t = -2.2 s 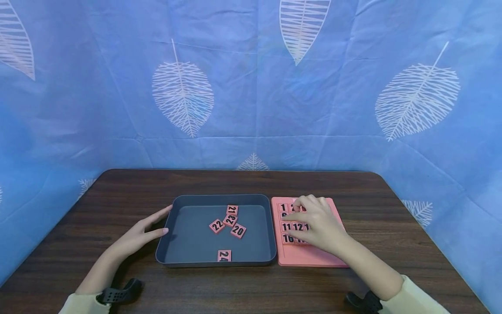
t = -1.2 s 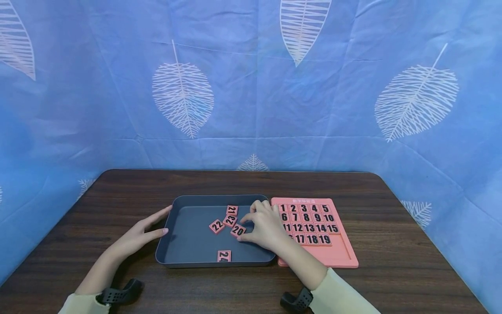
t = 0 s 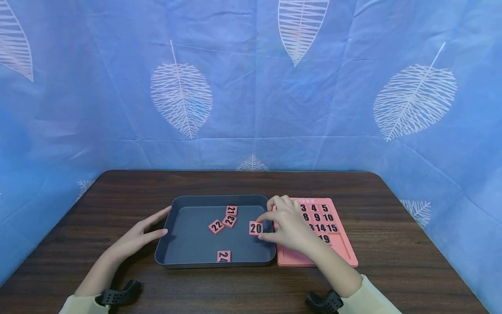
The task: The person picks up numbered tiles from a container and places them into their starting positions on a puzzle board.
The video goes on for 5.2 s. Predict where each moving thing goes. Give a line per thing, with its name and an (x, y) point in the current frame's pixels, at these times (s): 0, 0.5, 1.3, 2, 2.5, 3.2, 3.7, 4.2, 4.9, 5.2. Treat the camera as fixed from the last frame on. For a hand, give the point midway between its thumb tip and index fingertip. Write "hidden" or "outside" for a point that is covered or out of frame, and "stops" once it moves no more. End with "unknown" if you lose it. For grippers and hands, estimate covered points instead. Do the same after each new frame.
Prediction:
pink tile numbered 20: (256, 229) (282, 236) (324, 238) (338, 238) (336, 239) hidden hidden (335, 239) stops
right hand: (263, 231) (290, 239) (330, 241) (344, 240) (342, 241) (316, 233) (284, 230) (258, 228) (236, 235) (238, 219)

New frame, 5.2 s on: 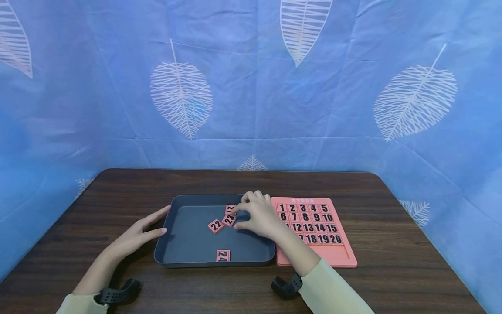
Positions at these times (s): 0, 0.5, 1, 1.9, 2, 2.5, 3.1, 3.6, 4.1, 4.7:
pink tile numbered 21: (231, 209) (231, 210) (231, 210) (243, 214) (247, 217) (269, 228) (291, 243) (291, 249) stops
right hand: (238, 219) (239, 210) (239, 212) (252, 214) (255, 217) (278, 226) (297, 241) (295, 245) (292, 244) (289, 234)

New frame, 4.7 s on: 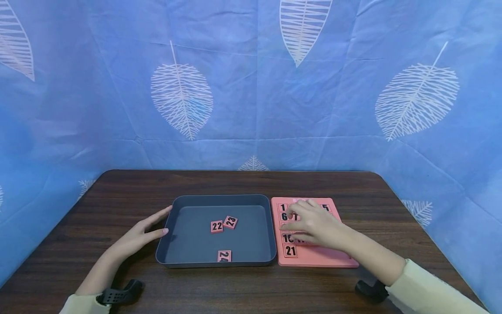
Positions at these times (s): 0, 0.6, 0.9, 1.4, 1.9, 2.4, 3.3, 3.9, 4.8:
pink tile numbered 22: (217, 227) (217, 227) (217, 227) (217, 227) (218, 225) (224, 223) (272, 236) (306, 248) (303, 252)
right hand: (291, 235) (247, 228) (231, 228) (224, 227) (225, 226) (232, 226) (280, 240) (312, 250) (310, 252)

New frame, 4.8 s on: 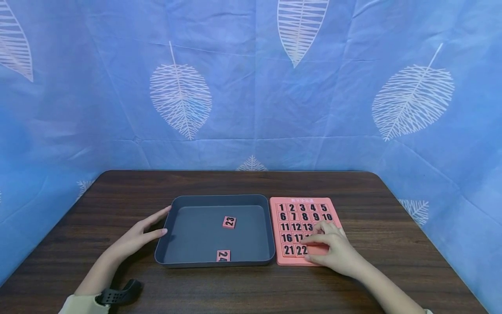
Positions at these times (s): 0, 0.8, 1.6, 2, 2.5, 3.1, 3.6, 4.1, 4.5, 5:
pink tile numbered 23: (229, 222) (229, 222) (229, 222) (229, 223) (230, 222) (241, 218) (261, 224) (292, 231) (309, 241) (317, 250)
right hand: (308, 251) (272, 230) (239, 224) (237, 224) (237, 225) (248, 222) (269, 228) (299, 236) (316, 247) (325, 257)

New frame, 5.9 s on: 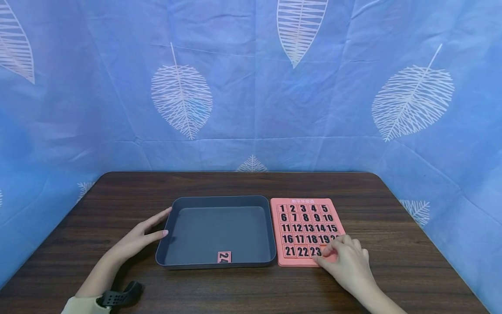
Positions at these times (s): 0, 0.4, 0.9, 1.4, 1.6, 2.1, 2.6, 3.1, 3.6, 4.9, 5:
pink tile numbered 24: (224, 256) (224, 256) (224, 256) (224, 256) (224, 256) (222, 256) (220, 256) (224, 250) (231, 245) (314, 247) (318, 248)
right hand: (325, 259) (317, 248) (276, 244) (243, 253) (236, 254) (229, 258) (227, 258) (228, 256) (237, 251) (319, 248) (324, 249)

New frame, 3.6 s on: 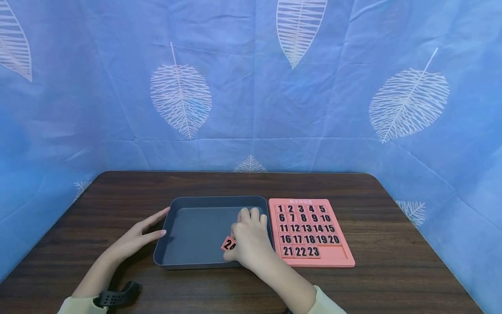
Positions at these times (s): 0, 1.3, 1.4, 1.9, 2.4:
pink tile numbered 24: (229, 245) (311, 247) (316, 248) (327, 250) hidden
right hand: (235, 250) (317, 248) (321, 249) (334, 249) unknown

